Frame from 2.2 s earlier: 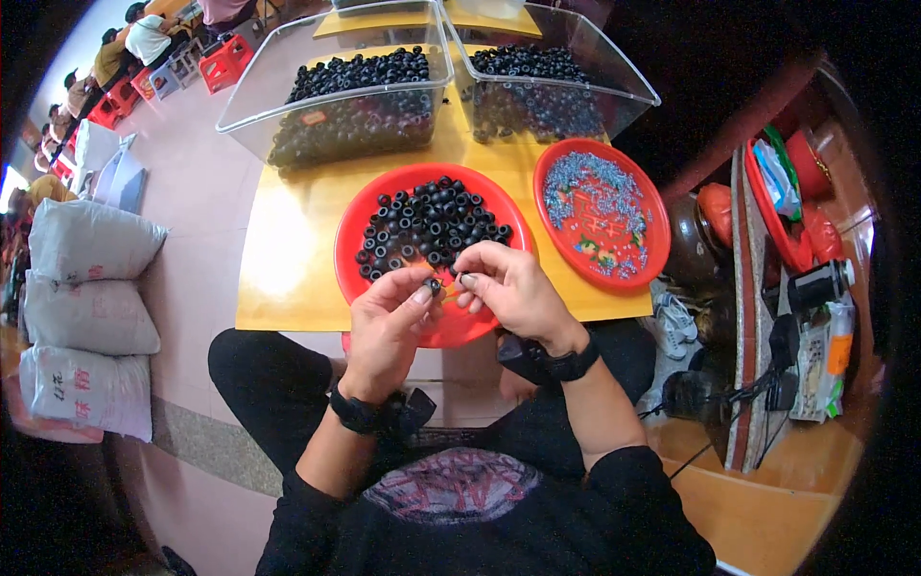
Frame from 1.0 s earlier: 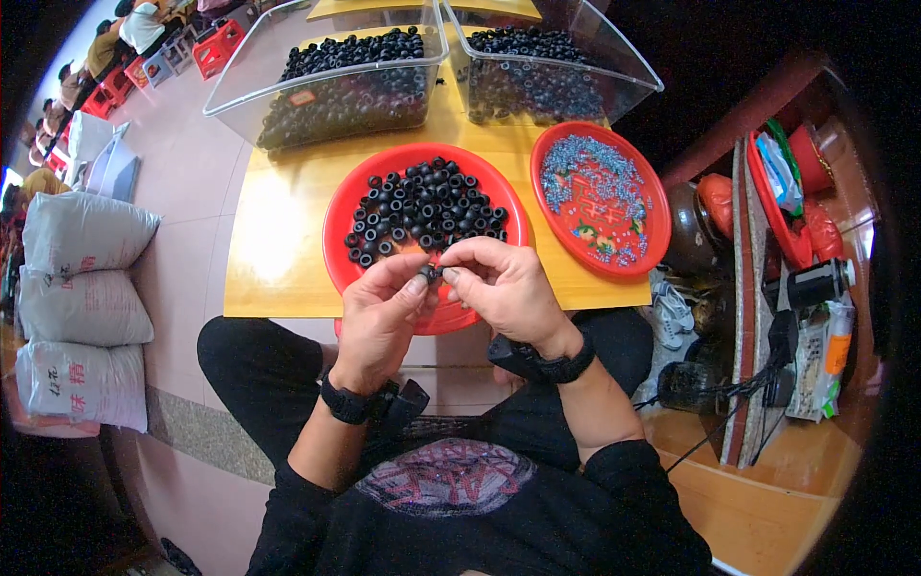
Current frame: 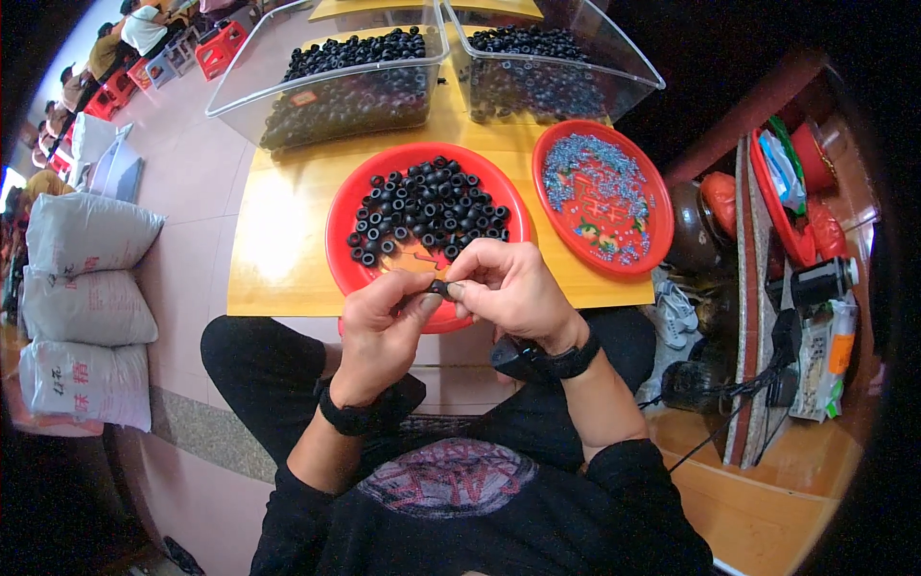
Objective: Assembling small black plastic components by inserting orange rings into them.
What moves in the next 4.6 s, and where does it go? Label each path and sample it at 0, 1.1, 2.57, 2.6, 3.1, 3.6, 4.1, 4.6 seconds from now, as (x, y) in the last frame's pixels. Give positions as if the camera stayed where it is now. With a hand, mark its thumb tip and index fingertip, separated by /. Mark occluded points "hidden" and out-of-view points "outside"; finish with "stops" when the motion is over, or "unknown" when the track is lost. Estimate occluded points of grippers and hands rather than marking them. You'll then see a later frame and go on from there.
left hand: (433, 295)/(431, 283) (433, 298)/(438, 275) (360, 267)/(361, 250) (358, 266)/(359, 249) (403, 268)/(395, 240) (375, 261)/(369, 243) (412, 268)/(408, 251) (410, 263)/(415, 250)
right hand: (456, 288)/(450, 283) (443, 295)/(412, 273) (614, 38)/(602, 46) (626, 53)/(609, 58) (613, 231)/(615, 227) (608, 245)/(605, 243) (588, 215)/(590, 212) (457, 228)/(455, 231)

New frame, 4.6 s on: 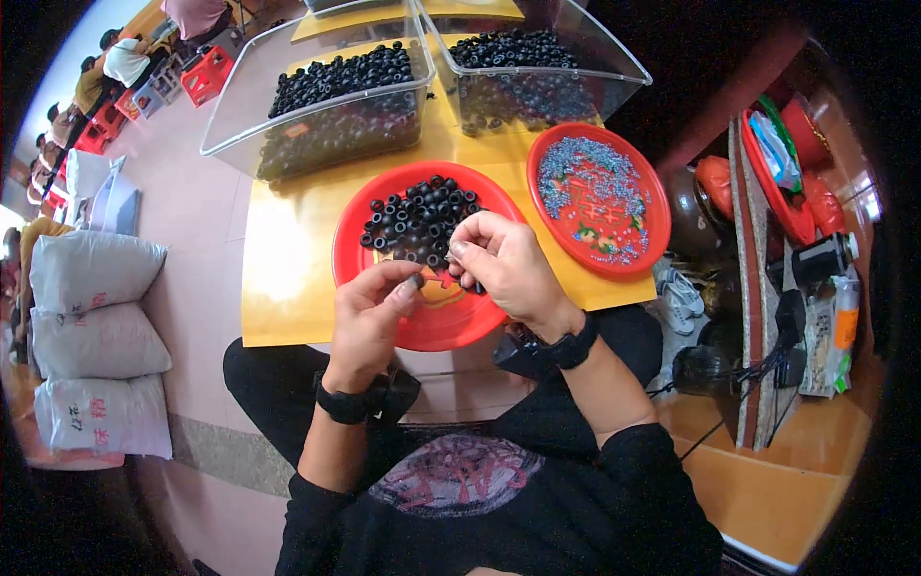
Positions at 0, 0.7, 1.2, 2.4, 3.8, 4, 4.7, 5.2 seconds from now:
small black plastic cap: (417, 281) (422, 287) (438, 288) (443, 297) (436, 289) (437, 291) (440, 294) (444, 301)
left hand: (413, 285)/(417, 271) (405, 280)/(420, 269) (419, 278)/(437, 275) (430, 290)/(445, 285) (428, 299)/(435, 274) (430, 301)/(437, 276) (435, 302)/(436, 281) (440, 308)/(443, 292)
right hand: (455, 248)/(454, 251) (448, 276)/(449, 274) (452, 281)/(454, 277) (461, 295)/(453, 283) (465, 282)/(449, 280) (458, 285)/(448, 279) (466, 290)/(460, 286) (468, 295)/(464, 292)

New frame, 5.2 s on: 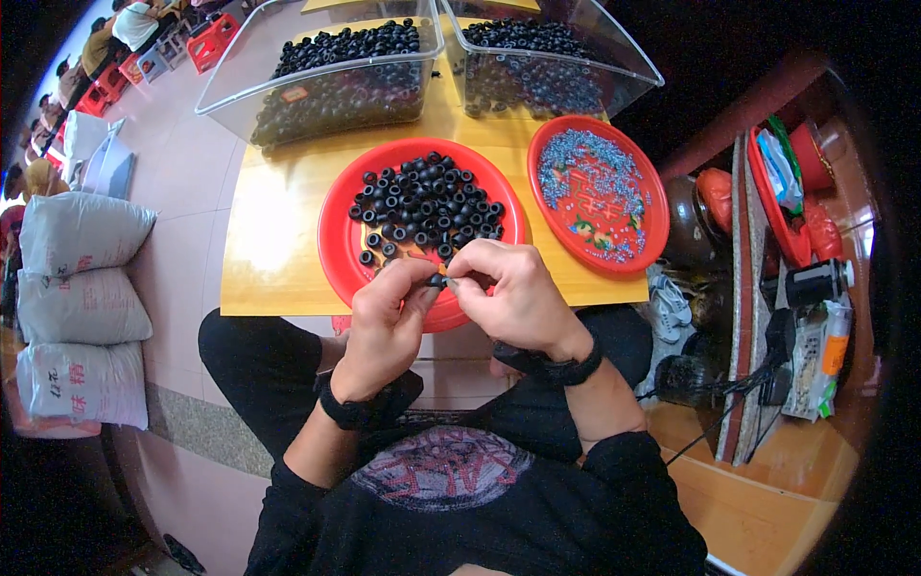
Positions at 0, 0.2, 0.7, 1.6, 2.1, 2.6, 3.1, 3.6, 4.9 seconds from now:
small black plastic cap: (435, 281) (436, 285) (426, 294) (430, 286) hidden hidden hidden (441, 234) hidden
left hand: (430, 288)/(435, 272) (430, 294)/(434, 277) (423, 302)/(426, 288) (420, 289)/(425, 274) (435, 291)/(442, 246) (428, 278)/(439, 243) (456, 288)/(444, 235) (408, 263)/(395, 220) (396, 269)/(395, 252)
right hand: (460, 276)/(457, 272) (458, 283)/(459, 284) (451, 293)/(442, 287) (433, 282)/(416, 267) (436, 297)/(411, 282) (424, 290)/(414, 291) (438, 284)/(413, 267) (450, 245)/(433, 225) (478, 251)/(474, 237)

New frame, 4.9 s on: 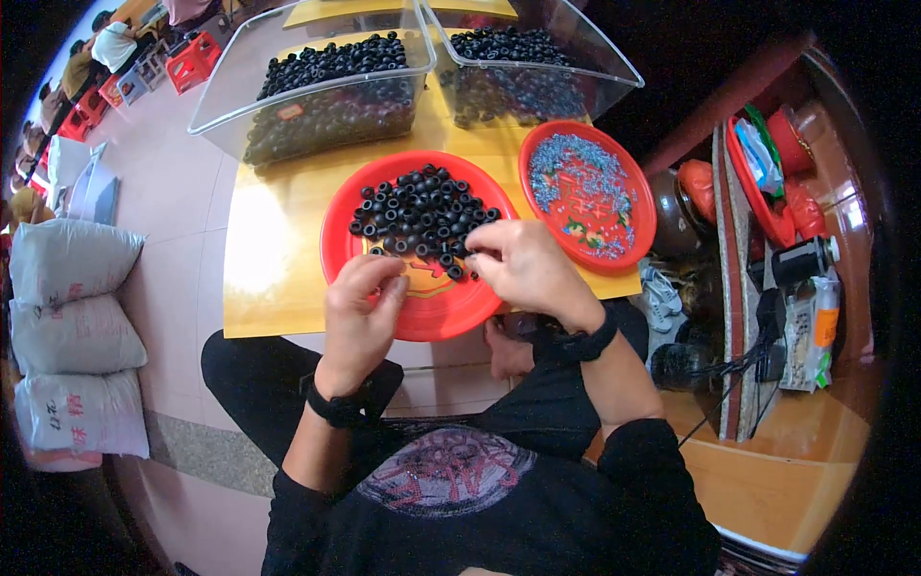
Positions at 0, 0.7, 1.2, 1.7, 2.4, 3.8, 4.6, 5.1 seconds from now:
small black plastic cap: hidden (387, 280) (384, 281) (392, 264) (410, 282) (429, 286) stops
left hand: (400, 281)/(398, 265) (396, 284)/(396, 267) (391, 285)/(390, 268) (394, 278)/(392, 265) (408, 292)/(405, 268) (416, 285)/(430, 270) (428, 289)/(434, 265) (428, 291)/(432, 264)
right hand: (478, 259)/(473, 245) (595, 214)/(593, 209) (593, 248)/(598, 244) (576, 235)/(577, 228) (566, 224)/(574, 221) (440, 283)/(434, 279) (450, 264)/(444, 249) (456, 263)/(441, 248)

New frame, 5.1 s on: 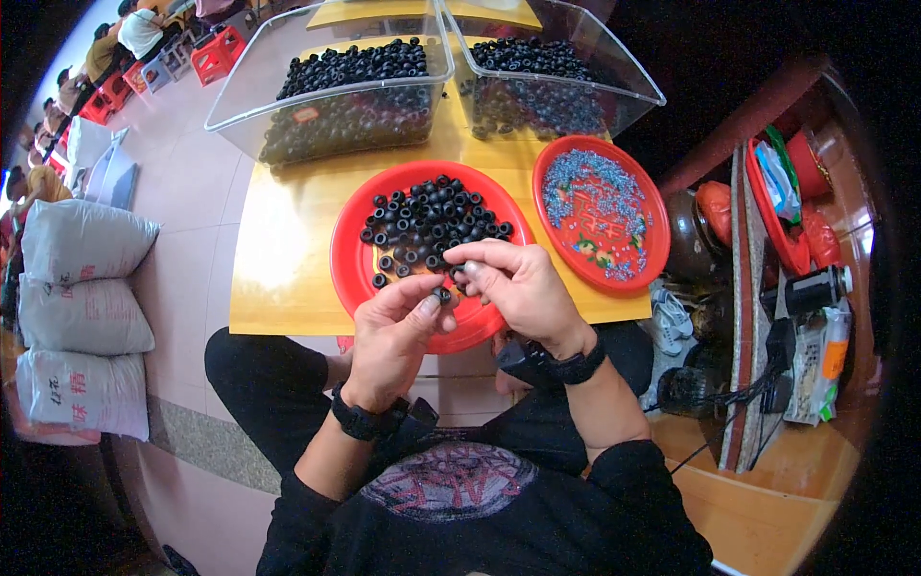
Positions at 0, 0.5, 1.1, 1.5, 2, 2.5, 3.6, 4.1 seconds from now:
tiny black plastic insert: (459, 269) (456, 278) (448, 293) (454, 286) (451, 295) (447, 308) hidden hidden
left hand: (433, 303)/(440, 276) (430, 298)/(433, 274) (429, 302)/(434, 280) (426, 302)/(430, 282) (435, 305)/(436, 285) (434, 317)/(436, 304) (432, 315)/(433, 306) (430, 307)/(434, 294)
right hand: (463, 276)/(450, 260) (465, 281)/(451, 268) (456, 290)/(445, 282) (465, 287)/(459, 283) (468, 295)/(463, 290) (457, 306)/(450, 299) stops

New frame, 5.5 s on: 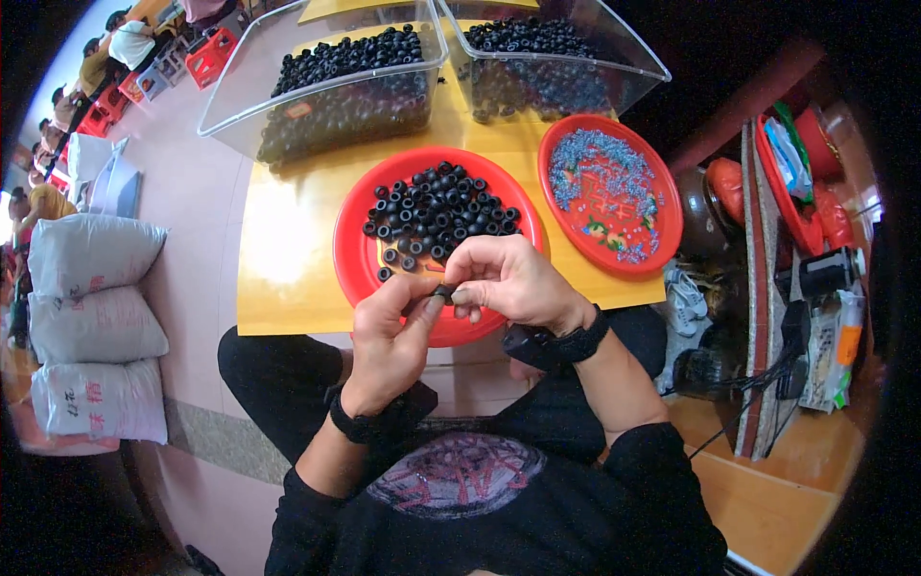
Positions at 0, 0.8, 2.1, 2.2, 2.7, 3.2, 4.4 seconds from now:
small black plastic cap: hidden hidden hidden hidden (471, 275) (448, 277) (428, 293)
left hand: (437, 302)/(440, 288) (437, 299)/(439, 260) (460, 298)/(476, 278) (461, 296)/(475, 279) (456, 287)/(467, 266) (446, 284)/(452, 264) (432, 308)/(432, 285)
right hand: (456, 296)/(452, 286) (449, 308)/(426, 299) (641, 169)/(632, 160) (620, 190)/(616, 183) (580, 228)/(568, 222) (590, 224)/(583, 220) (487, 289)/(472, 257)

